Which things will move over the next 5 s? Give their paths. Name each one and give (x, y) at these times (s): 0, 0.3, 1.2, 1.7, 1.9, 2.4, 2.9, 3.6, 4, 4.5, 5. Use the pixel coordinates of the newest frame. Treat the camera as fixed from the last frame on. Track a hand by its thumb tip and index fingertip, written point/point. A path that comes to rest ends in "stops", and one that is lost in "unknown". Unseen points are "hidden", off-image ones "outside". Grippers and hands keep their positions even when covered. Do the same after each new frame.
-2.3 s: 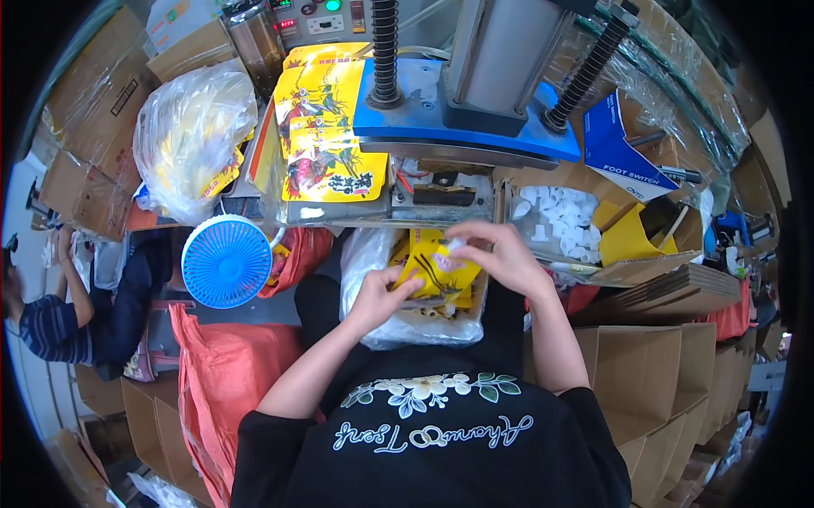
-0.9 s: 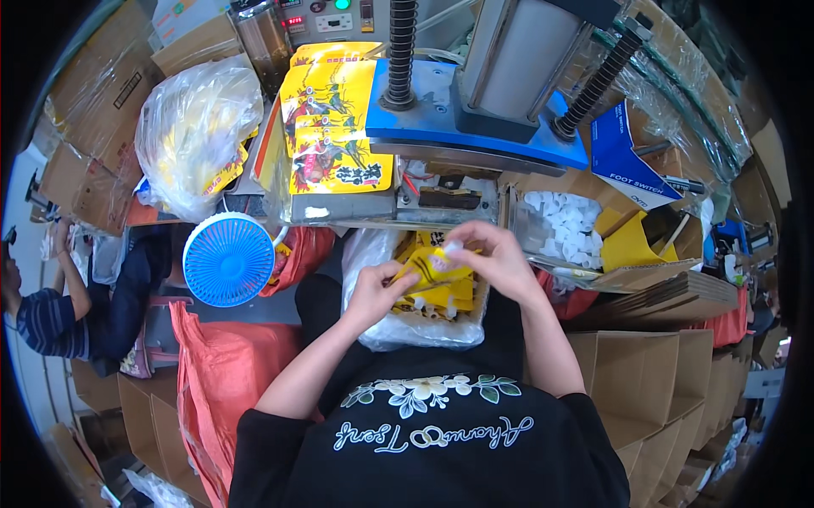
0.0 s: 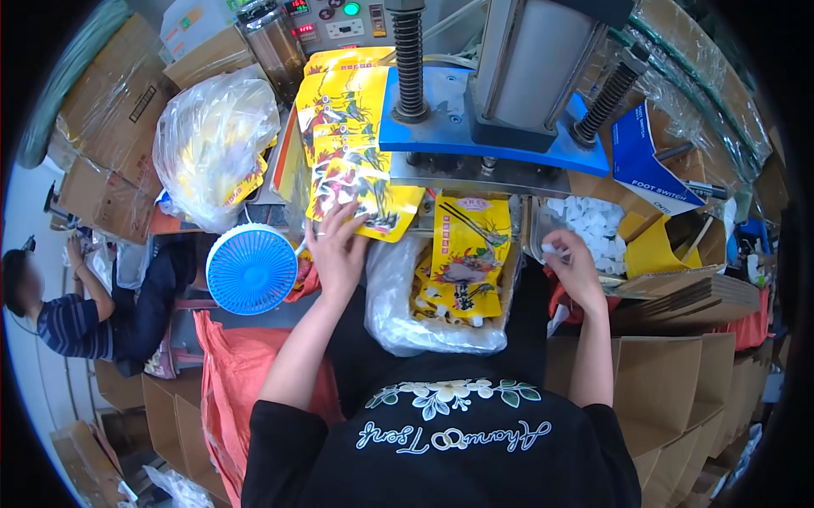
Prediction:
yellow printed pouch: (365, 203) (409, 236) (467, 249) (469, 242) (469, 242) hidden hidden hidden hidden hidden hidden
yellow printed pouch: hidden (355, 175) (355, 175) (361, 202) (396, 211) (461, 281) (467, 249) (467, 243) hidden hidden hidden
yellow printed pouch: hidden hidden hidden hidden (358, 172) (358, 172) (358, 172) (390, 216) (455, 280) (469, 247) (471, 237)
yellow printed pouch: hidden hidden hidden hidden hidden hidden hidden (357, 167) (357, 167) (357, 167) (366, 196)
small white plastic piece: (551, 250) (525, 234) hidden hidden hidden hidden hidden hidden hidden hidden hidden
small white plastic piece: hidden hidden hidden hidden (587, 235) (483, 264) hidden hidden hidden hidden hidden
small white plastic piece: hidden hidden hidden hidden hidden hidden hidden (537, 229) (479, 264) hidden hidden
left hand: (374, 231)/(363, 211) (400, 260)/(400, 255) (450, 225)/(456, 232) (365, 231)/(358, 209) (374, 232)/(375, 228) (442, 290)/(442, 286) (455, 226)/(462, 231) (378, 239)/(374, 231) (439, 291)/(437, 291) (456, 225)/(464, 235) (381, 232)/(367, 201)
right hand: (551, 257)/(549, 241) (524, 244)/(522, 224) (576, 237)/(585, 222) (586, 230)/(598, 211) (582, 233)/(592, 222) (482, 276)/(481, 259) (537, 251)/(546, 237) (540, 237)/(539, 222) (484, 269)/(475, 253) (572, 207)/(562, 193) (547, 227)/(546, 222)

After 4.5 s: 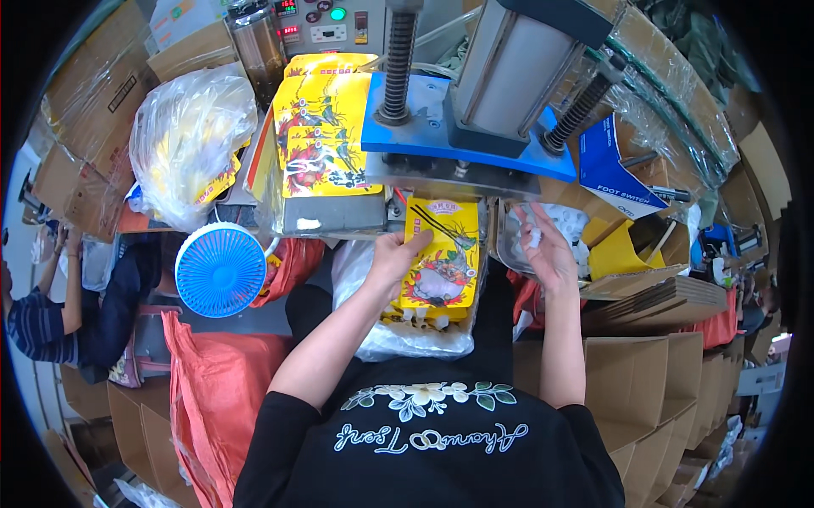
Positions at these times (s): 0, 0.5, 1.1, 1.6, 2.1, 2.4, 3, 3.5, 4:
yellow printed pouch: (331, 170) (341, 199) (427, 282) (441, 252) (437, 246) (426, 258) (411, 296) stops
small white plastic piece: hidden (518, 234) (451, 260) hidden hidden hidden hidden hidden hidden
left hand: (428, 229)/(435, 240) (354, 235)/(341, 204) (410, 288)/(406, 285) (427, 227)/(433, 237) (410, 228)/(417, 226) (405, 241)/(412, 240) (372, 265)/(355, 243) (318, 289)/(319, 295) (264, 270)/(273, 269)
right hand: (541, 212)/(532, 200) (517, 232)/(515, 227) (448, 272)/(451, 259) (522, 237)/(528, 226) (396, 320)/(396, 303) (401, 328)/(397, 315) (456, 261)/(460, 254) (443, 319)/(434, 313) (510, 327)/(505, 325)

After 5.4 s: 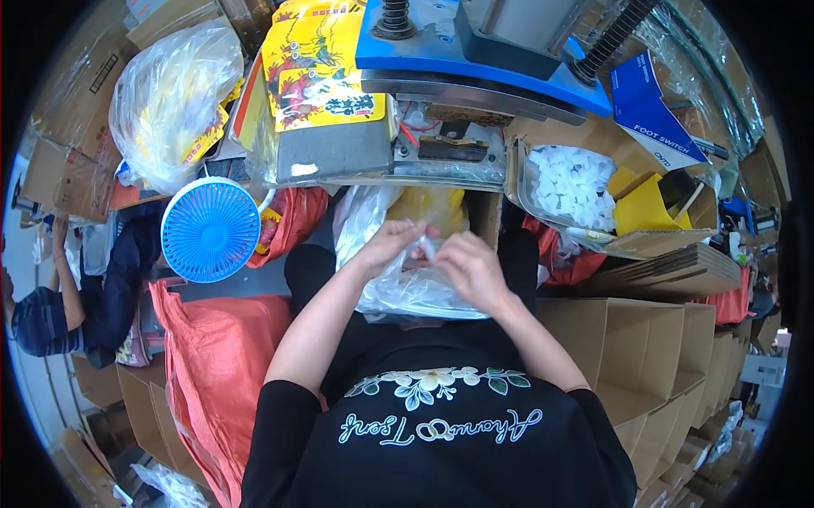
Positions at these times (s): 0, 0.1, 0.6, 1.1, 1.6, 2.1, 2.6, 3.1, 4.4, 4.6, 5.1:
clear plastic bag of yellow pouches: (417, 248) (424, 245) (411, 257) (403, 247) (412, 253) (405, 253) (400, 247) (407, 247) (394, 245) (385, 261) (639, 387)
left hand: (422, 225)/(433, 236) (429, 241)/(436, 249) (417, 251)/(421, 244) (377, 217)/(373, 214) (420, 231)/(419, 234) (406, 240)/(408, 236) (398, 224)/(394, 226) (402, 246)/(386, 252) (340, 195)/(345, 197) (315, 207)/(320, 210) (324, 225)/(326, 229)
right hand: (443, 262)/(443, 258) (438, 276)/(438, 269) (414, 264)/(394, 244) (432, 235)/(437, 234) (424, 223)/(417, 216) (419, 239)/(423, 239) (398, 216)/(393, 211) (408, 228)/(408, 226) (414, 333)/(409, 335) (403, 338)/(391, 339) (703, 402)/(689, 397)

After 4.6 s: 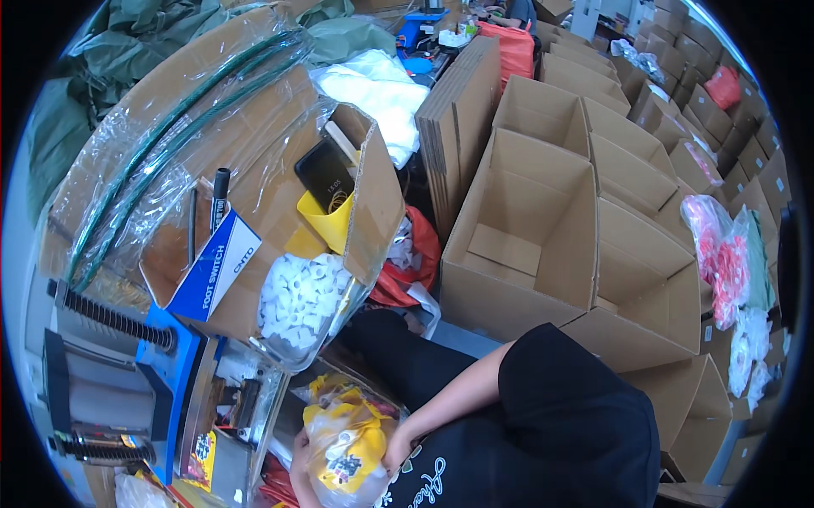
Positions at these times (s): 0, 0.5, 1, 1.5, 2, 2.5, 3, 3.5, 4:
clear plastic bag of yellow pouches: (346, 442) (491, 431) (620, 56) hidden hidden hidden hidden hidden hidden
empty clear plastic bag: hidden hidden (338, 428) (338, 428) (338, 428) (328, 462) (339, 437) (335, 448) (345, 441)
left hand: (286, 469)/(291, 464) (300, 472)/(307, 469) (318, 479)/(329, 470) (315, 450)/(321, 443) (328, 488)/(330, 490) (323, 482)/(312, 475) (391, 449)/(367, 441) (304, 480)/(314, 480) (348, 503)/(349, 499)
right hand: (378, 493)/(382, 494) (490, 374)/(465, 398) (644, 32)/(640, 29) (490, 155)/(482, 148) (369, 402)/(354, 394) (358, 476)/(357, 469) (367, 365)/(348, 354) (354, 398)/(349, 396) (433, 406)/(421, 398)

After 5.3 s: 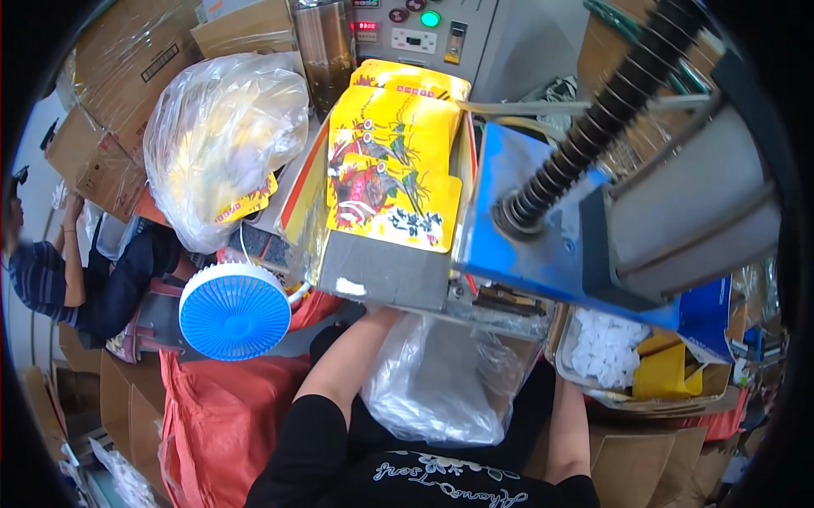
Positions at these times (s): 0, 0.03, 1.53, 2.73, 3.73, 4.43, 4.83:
empty clear plastic bag: (439, 378) (440, 380) (442, 368) (440, 376) (445, 378) (442, 384) (485, 497)
stack of yellow printed pouches: hidden hidden hidden hidden hidden (162, 443) (215, 482)
large red woven sack: (223, 419) (223, 419) (223, 419) (235, 457) (236, 440) (233, 466) (233, 466)
left hand: (411, 272)/(409, 259) (414, 270)/(412, 257) (374, 334)/(377, 324) (204, 472)/(208, 467) (205, 400)/(206, 393) (151, 449)/(145, 434) outside/(166, 464)
right hand: (550, 326)/(561, 314) (551, 329)/(563, 317) (468, 374)/(477, 365) (469, 375)/(467, 361) (464, 378)/(462, 364) (464, 381)/(462, 368) (442, 415)/(419, 393)

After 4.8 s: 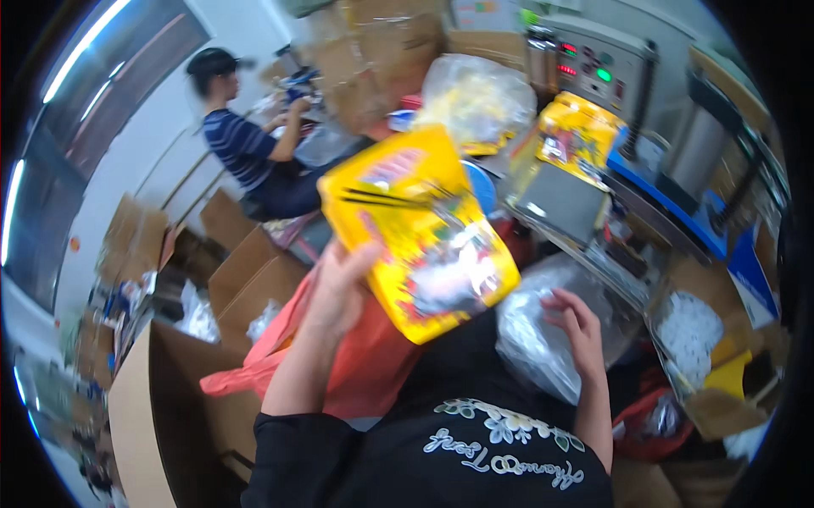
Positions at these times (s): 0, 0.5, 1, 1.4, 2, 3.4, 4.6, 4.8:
stack of yellow printed pouches: (420, 232) (537, 354) (529, 248) (565, 315) (588, 307) (553, 289) (553, 156) (571, 158)
left hand: (379, 251)/(378, 217) (538, 306)/(544, 305) (497, 236)/(507, 227) (541, 321)/(536, 300) (547, 320)/(559, 309) (529, 305)/(530, 265) (546, 152)/(540, 131) (565, 149)/(558, 127)
right hand: (564, 311)/(552, 297) (577, 351)/(561, 340) (593, 350)/(576, 339) (593, 339)/(585, 317) (584, 341)/(611, 325) (664, 347)/(660, 355) (754, 372)/(754, 372) (753, 375)/(753, 377)

